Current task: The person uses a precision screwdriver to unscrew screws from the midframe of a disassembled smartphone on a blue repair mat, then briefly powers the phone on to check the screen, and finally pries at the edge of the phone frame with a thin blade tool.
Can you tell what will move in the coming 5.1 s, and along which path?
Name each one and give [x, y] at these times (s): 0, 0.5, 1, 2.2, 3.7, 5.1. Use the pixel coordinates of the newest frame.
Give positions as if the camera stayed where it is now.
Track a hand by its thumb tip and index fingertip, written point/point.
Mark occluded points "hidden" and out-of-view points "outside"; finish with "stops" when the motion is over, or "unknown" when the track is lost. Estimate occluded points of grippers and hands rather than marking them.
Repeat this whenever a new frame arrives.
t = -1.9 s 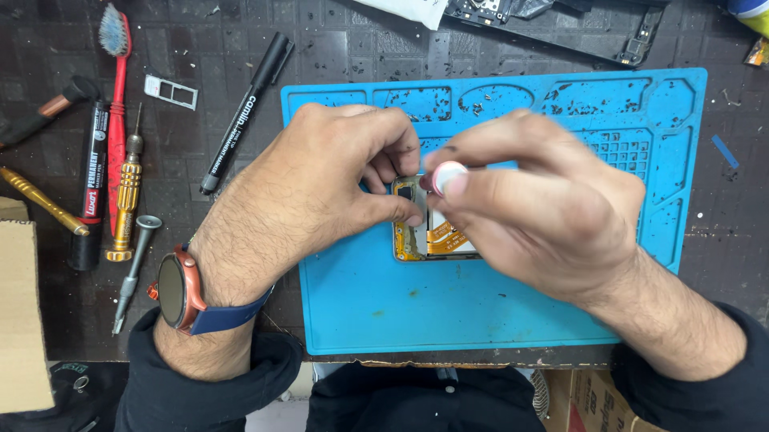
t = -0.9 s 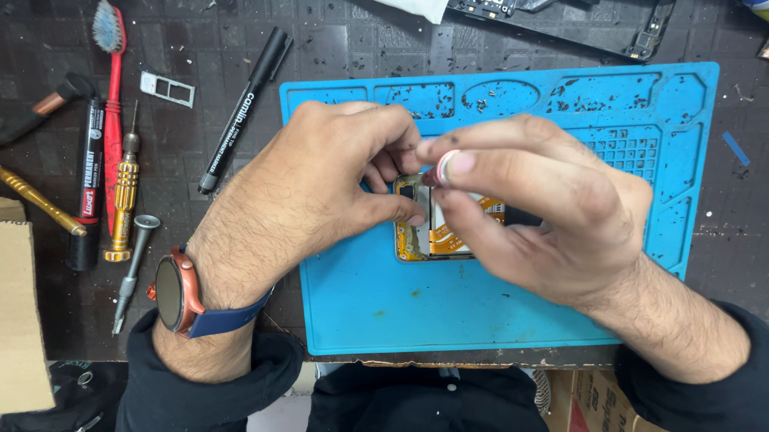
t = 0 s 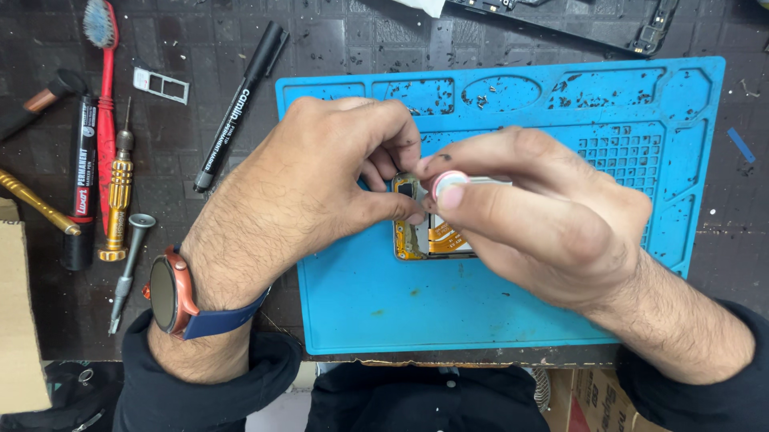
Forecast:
red precision screwdriver: [442, 190] [627, 22] [609, 31] [554, 95] [509, 139] [461, 219]
left hand: [414, 209]/[408, 156] [418, 209]/[404, 157] [422, 212]/[405, 156] [432, 166]/[425, 145] [408, 178]/[408, 152] [408, 171]/[405, 154]
right hand: [430, 187]/[437, 175] [605, 47]/[608, 44] [608, 40]/[629, 17] [542, 95]/[636, 21] [486, 159]/[539, 91] [480, 227]/[488, 187]

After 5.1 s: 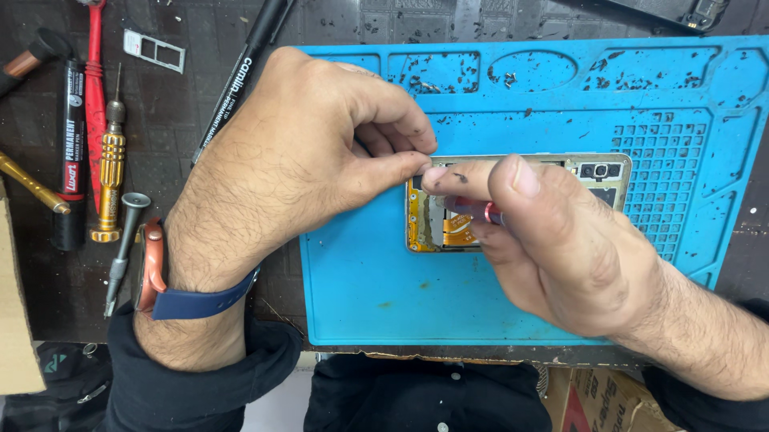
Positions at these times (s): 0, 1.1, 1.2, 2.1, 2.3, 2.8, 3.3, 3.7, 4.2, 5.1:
red precision screwdriver: [478, 210] [446, 248] [439, 249] [427, 246] [439, 259] [451, 251] [449, 234] [435, 233] [423, 225] [446, 205]
left hand: [421, 156]/[419, 137] [420, 156]/[420, 136] [424, 155]/[421, 137] [449, 143]/[462, 117] [452, 142]/[466, 110] [455, 137]/[467, 110] [459, 129]/[459, 104] [461, 121]/[451, 103] [464, 95]/[464, 75] [408, 81]/[416, 123]
right hand: [496, 219]/[514, 178] [430, 269]/[447, 256] [442, 258]/[441, 246] [428, 268]/[422, 254] [409, 253]/[421, 272] [438, 250]/[444, 262] [438, 226]/[438, 233] [437, 240]/[431, 248] [423, 226]/[428, 238] [435, 222]/[463, 211]

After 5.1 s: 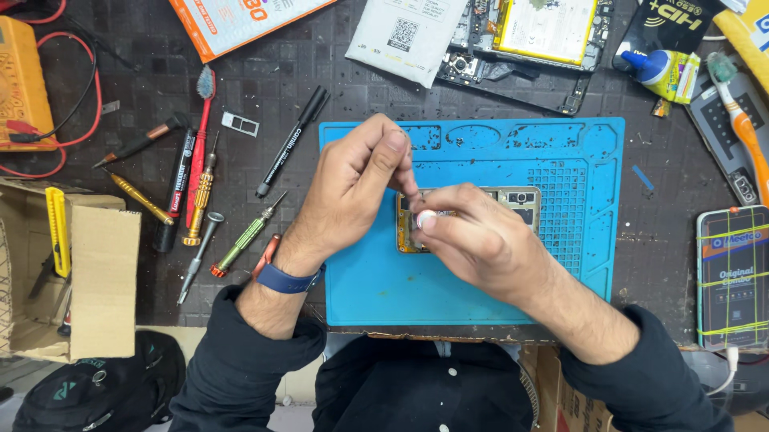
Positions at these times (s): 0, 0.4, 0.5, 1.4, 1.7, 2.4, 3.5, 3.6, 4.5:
red precision screwdriver: [424, 217] [426, 216] [426, 227] [546, 185] [542, 189] [441, 227] [429, 247] stops
left hand: [397, 138]/[404, 164] [365, 123]/[375, 164] [367, 124]/[377, 167] [437, 172]/[434, 214] [438, 175]/[434, 212] [341, 119]/[415, 159] [332, 119]/[408, 156] [329, 119]/[406, 156] [413, 149]/[407, 139]
right hand: [418, 233]/[432, 216] [422, 227]/[432, 214] [426, 227]/[430, 217] [498, 191]/[610, 167] [493, 188]/[600, 169] [431, 241]/[449, 204] [431, 249]/[424, 241] [417, 259]/[435, 252] [417, 261]/[424, 253]

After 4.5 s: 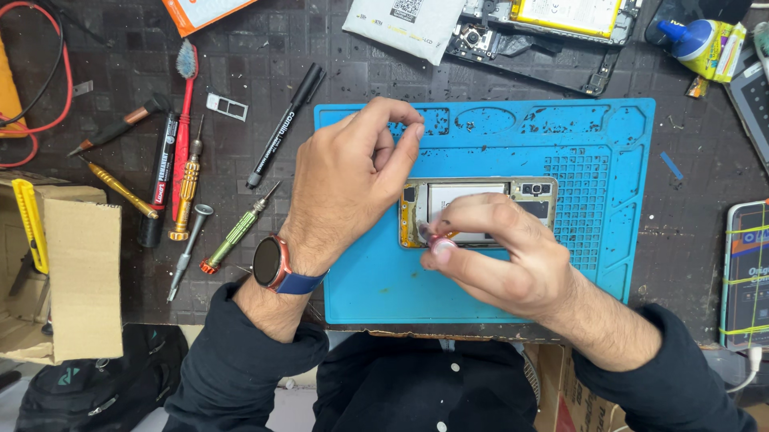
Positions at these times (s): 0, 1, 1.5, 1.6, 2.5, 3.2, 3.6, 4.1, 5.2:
red precision screwdriver: [437, 244] [440, 248] [431, 251] [432, 256] [435, 242] [430, 245] [431, 243] [422, 238] [551, 97]
right hand: [421, 256]/[430, 250] [430, 247]/[442, 246] [431, 250]/[441, 254] [424, 254]/[427, 261] [419, 251]/[430, 246] [426, 259]/[433, 252] [427, 251]/[428, 245] [425, 249]/[432, 234] [534, 103]/[603, 90]

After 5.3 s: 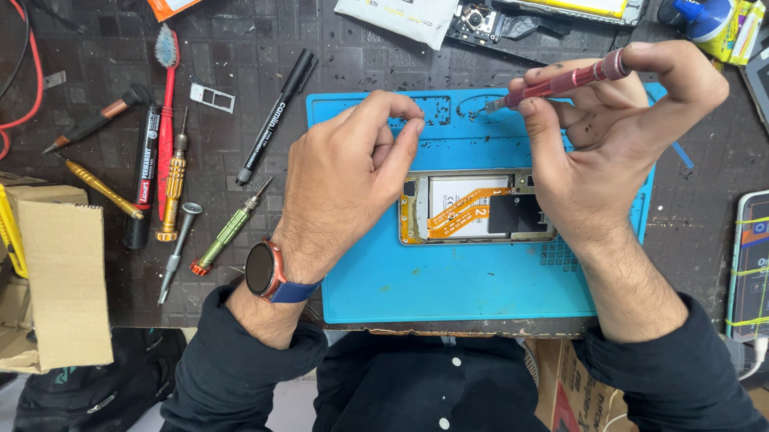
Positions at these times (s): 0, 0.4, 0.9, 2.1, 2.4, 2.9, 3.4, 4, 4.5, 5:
red precision screwdriver: [559, 83] [538, 143] [468, 182] [465, 186] [464, 185] [479, 171] [486, 159] [471, 164] stops
left hand: [416, 130]/[411, 119] [416, 146]/[403, 141] [392, 200]/[377, 196] [399, 199]/[381, 198] [400, 196]/[382, 199] [390, 208]/[380, 197] [386, 212]/[381, 199] [388, 211]/[382, 199] [394, 213]/[383, 199] [398, 215]/[381, 198]
right hand: [540, 88]/[619, 73] [502, 154]/[590, 124] [454, 190]/[507, 164] [452, 191]/[504, 168] [456, 190]/[506, 169] [457, 186]/[523, 133] [472, 168]/[515, 145] [453, 184]/[498, 109] [448, 185]/[491, 112] [449, 185]/[491, 113]

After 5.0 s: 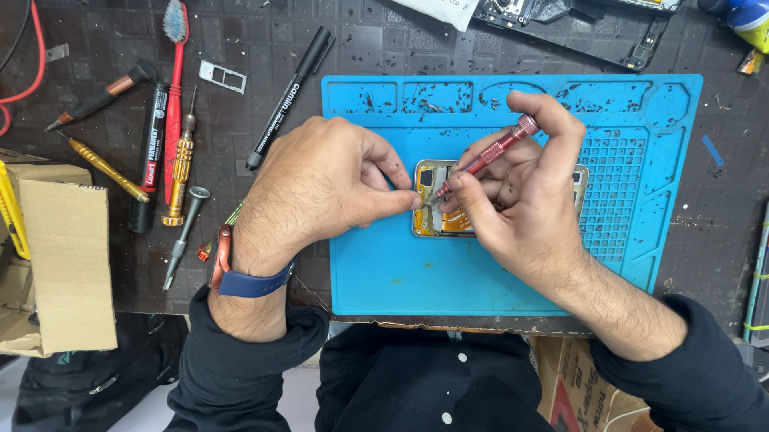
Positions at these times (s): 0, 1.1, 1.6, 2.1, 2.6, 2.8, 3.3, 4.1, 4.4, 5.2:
red precision screwdriver: [485, 157] [491, 159] [492, 159] [491, 163] [524, 146] [527, 144] [528, 144] [493, 171] [493, 170] [490, 192]
left hand: [410, 206]/[392, 188] [413, 204]/[394, 192] [409, 204]/[393, 191] [404, 202]/[391, 191] [442, 208]/[434, 181] [437, 188]/[433, 175] [438, 185]/[432, 174] [386, 215]/[393, 168] [386, 217]/[394, 168] [399, 206]/[395, 168]
right hand: [463, 177]/[511, 102] [466, 172]/[520, 110] [468, 173]/[522, 108] [469, 180]/[514, 114] [506, 153]/[565, 105] [511, 150]/[572, 106] [506, 152]/[569, 109] [471, 185]/[512, 137] [470, 182]/[511, 137] [459, 199]/[507, 152]

